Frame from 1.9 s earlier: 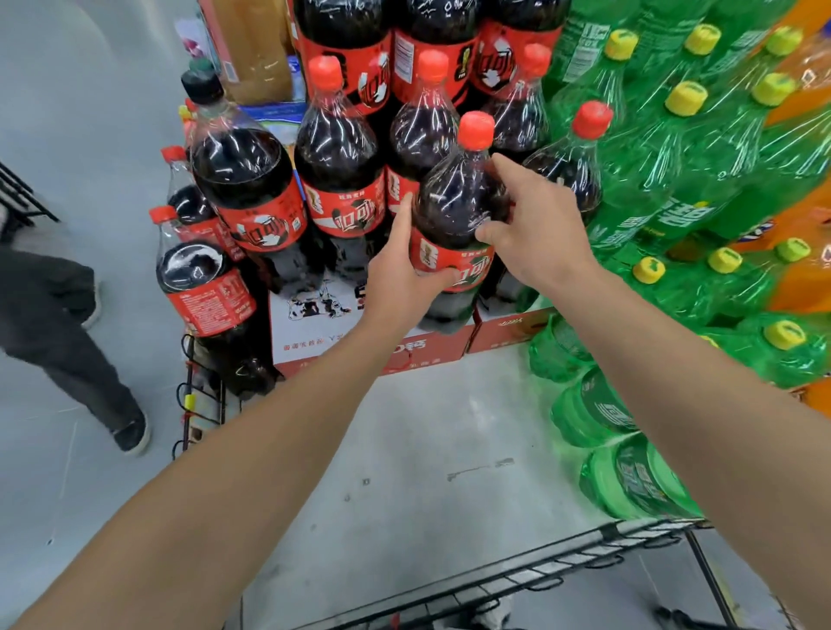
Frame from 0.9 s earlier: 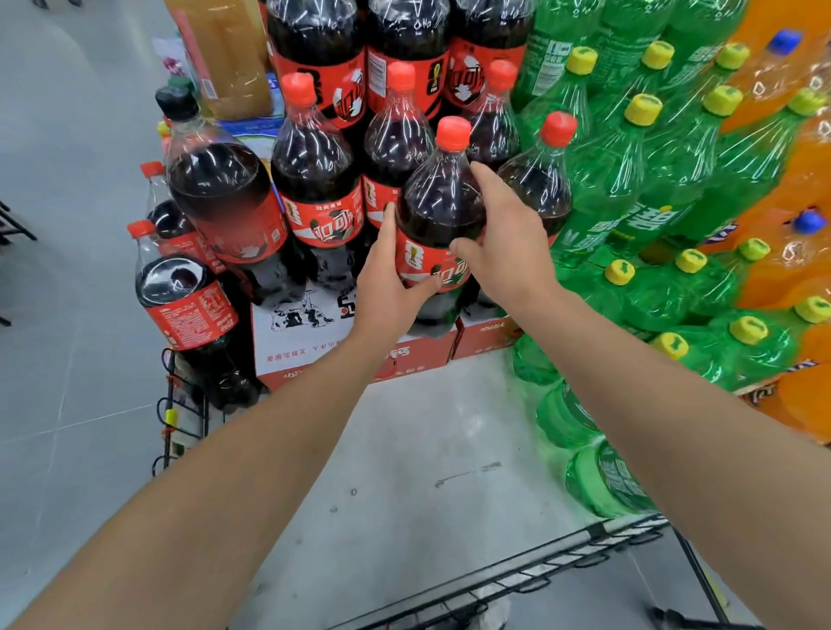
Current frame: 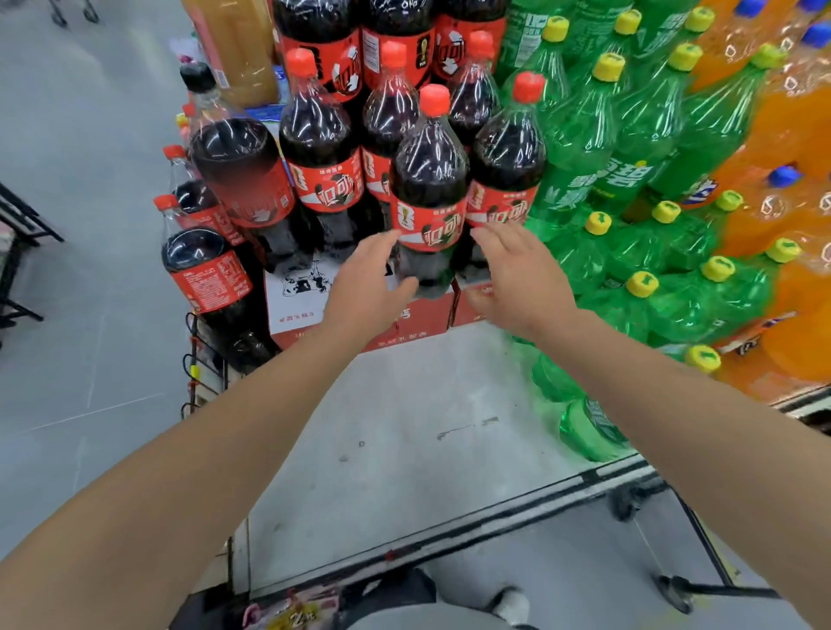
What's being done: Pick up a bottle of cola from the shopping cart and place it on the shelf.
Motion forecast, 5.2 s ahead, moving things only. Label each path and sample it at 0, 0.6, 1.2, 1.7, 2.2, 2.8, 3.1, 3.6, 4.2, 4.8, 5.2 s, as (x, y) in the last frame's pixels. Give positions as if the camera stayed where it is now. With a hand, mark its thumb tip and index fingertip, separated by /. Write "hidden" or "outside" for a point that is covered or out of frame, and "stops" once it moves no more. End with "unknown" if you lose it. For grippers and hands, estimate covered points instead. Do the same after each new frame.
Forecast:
left hand: (410, 277)/(396, 231) (550, 502)/(532, 428) outside outside outside outside outside outside outside outside outside
right hand: (470, 295)/(480, 240) (616, 522)/(620, 436) outside outside outside outside outside outside outside outside outside

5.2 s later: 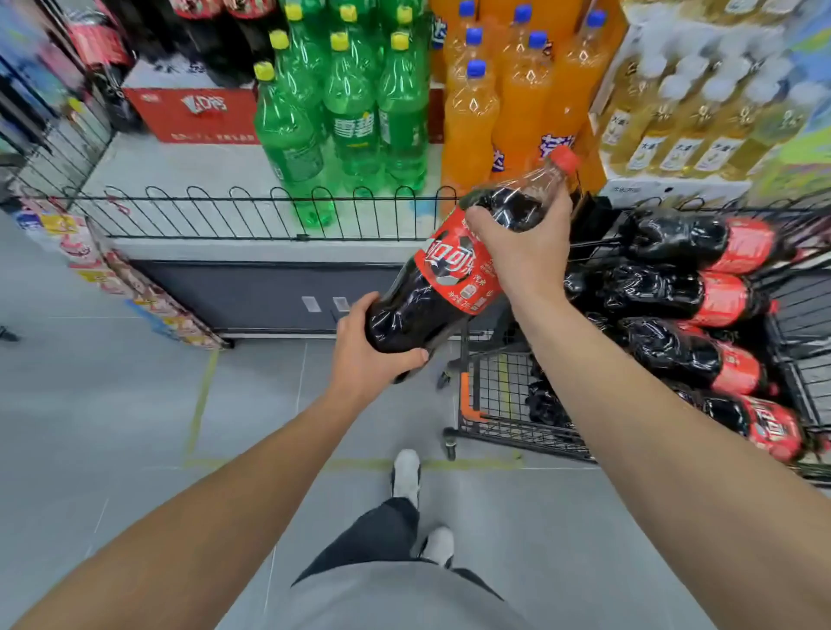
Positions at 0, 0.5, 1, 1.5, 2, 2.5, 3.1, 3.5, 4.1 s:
large cola bottle with red cap: (460, 262) (246, 258) (94, 177) (115, 80) (115, 19) outside (159, 1) outside outside
left hand: (425, 355)/(381, 297) (230, 361)/(187, 313) (71, 269)/(47, 233) (93, 147)/(70, 123) (103, 89)/(86, 69) (121, 61)/(111, 36) (154, 63)/(149, 41) (144, 59)/(144, 33) outside
right hand: (466, 208)/(535, 180) (176, 206)/(259, 166) outside/(64, 78) outside outside outside outside outside outside

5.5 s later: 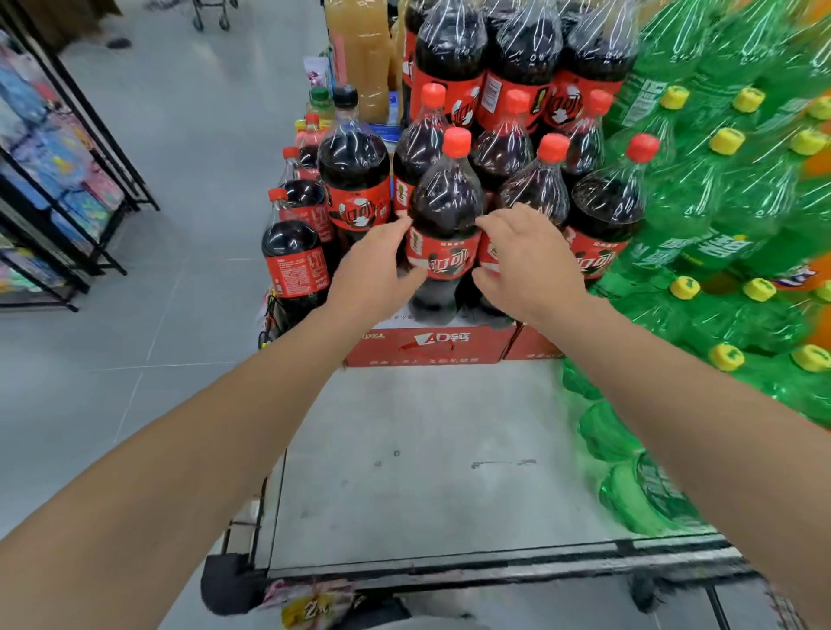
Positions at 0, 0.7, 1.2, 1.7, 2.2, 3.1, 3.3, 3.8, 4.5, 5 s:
left hand: (423, 266)/(408, 217) (486, 491)/(460, 408) outside outside outside outside outside outside outside outside
right hand: (479, 273)/(489, 231) (565, 497)/(569, 408) outside outside outside outside outside outside outside outside

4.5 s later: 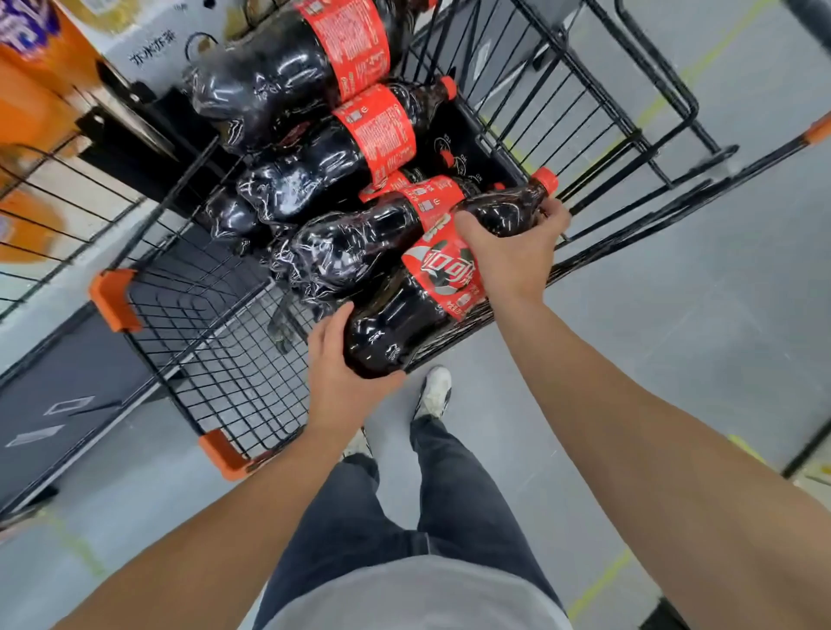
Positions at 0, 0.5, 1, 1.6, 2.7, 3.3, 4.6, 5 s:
large cola bottle with red cap: (439, 275) (430, 283) (349, 317) (53, 532) outside outside outside outside
left hand: (400, 375)/(354, 305) (390, 376)/(343, 301) (316, 438)/(252, 338) outside outside outside outside outside
right hand: (453, 209)/(532, 197) (443, 212)/(517, 210) (314, 272)/(425, 226) outside unknown

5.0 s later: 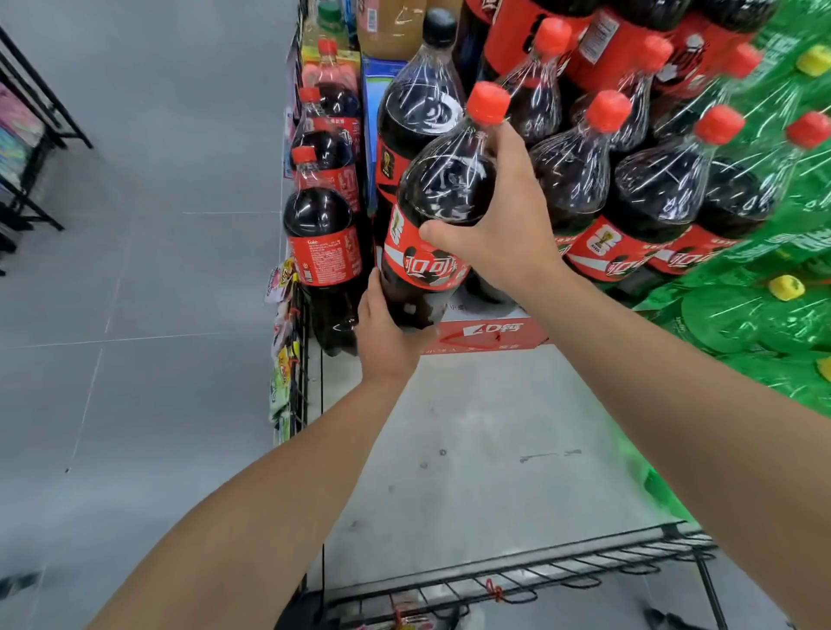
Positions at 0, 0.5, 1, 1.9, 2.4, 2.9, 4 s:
left hand: (438, 329)/(377, 274) (439, 306)/(392, 229) (447, 293)/(401, 215) (432, 286)/(420, 242) (456, 411)/(440, 341) outside/(629, 555) outside
right hand: (419, 230)/(471, 126) (418, 242)/(459, 127) (443, 226)/(478, 107) (461, 252)/(502, 160) (512, 436)/(525, 354) outside/(731, 581) outside

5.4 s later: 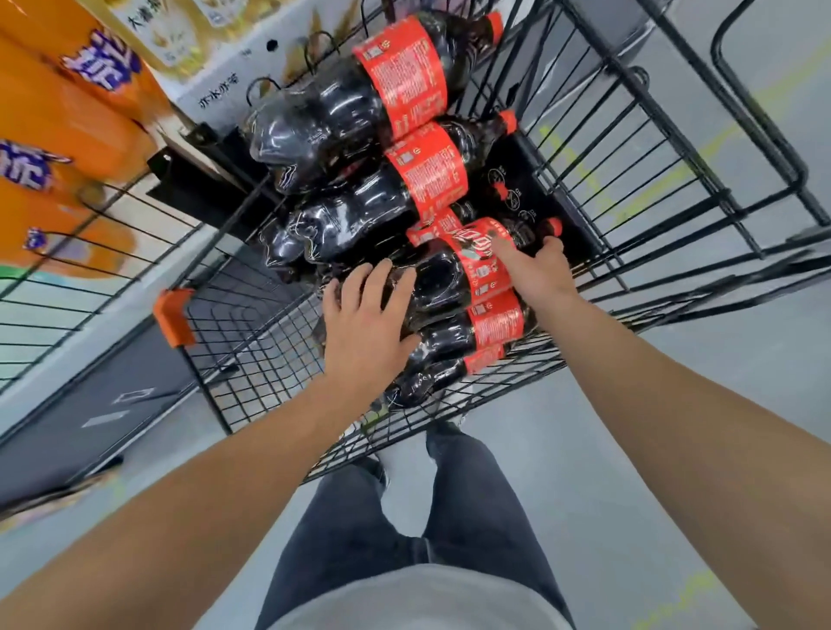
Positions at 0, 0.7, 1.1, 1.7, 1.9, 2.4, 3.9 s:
large cola bottle with red cap: (452, 273) (454, 267) (448, 266) (272, 355) (150, 409) outside outside
left hand: (415, 335)/(401, 274) (417, 330)/(389, 248) (412, 331)/(383, 255) (259, 442)/(206, 352) (183, 483)/(98, 394) outside outside
right hand: (492, 234)/(548, 238) (481, 209)/(527, 247) (477, 201)/(521, 229) (267, 285)/(381, 247) (98, 349)/(271, 262) outside outside

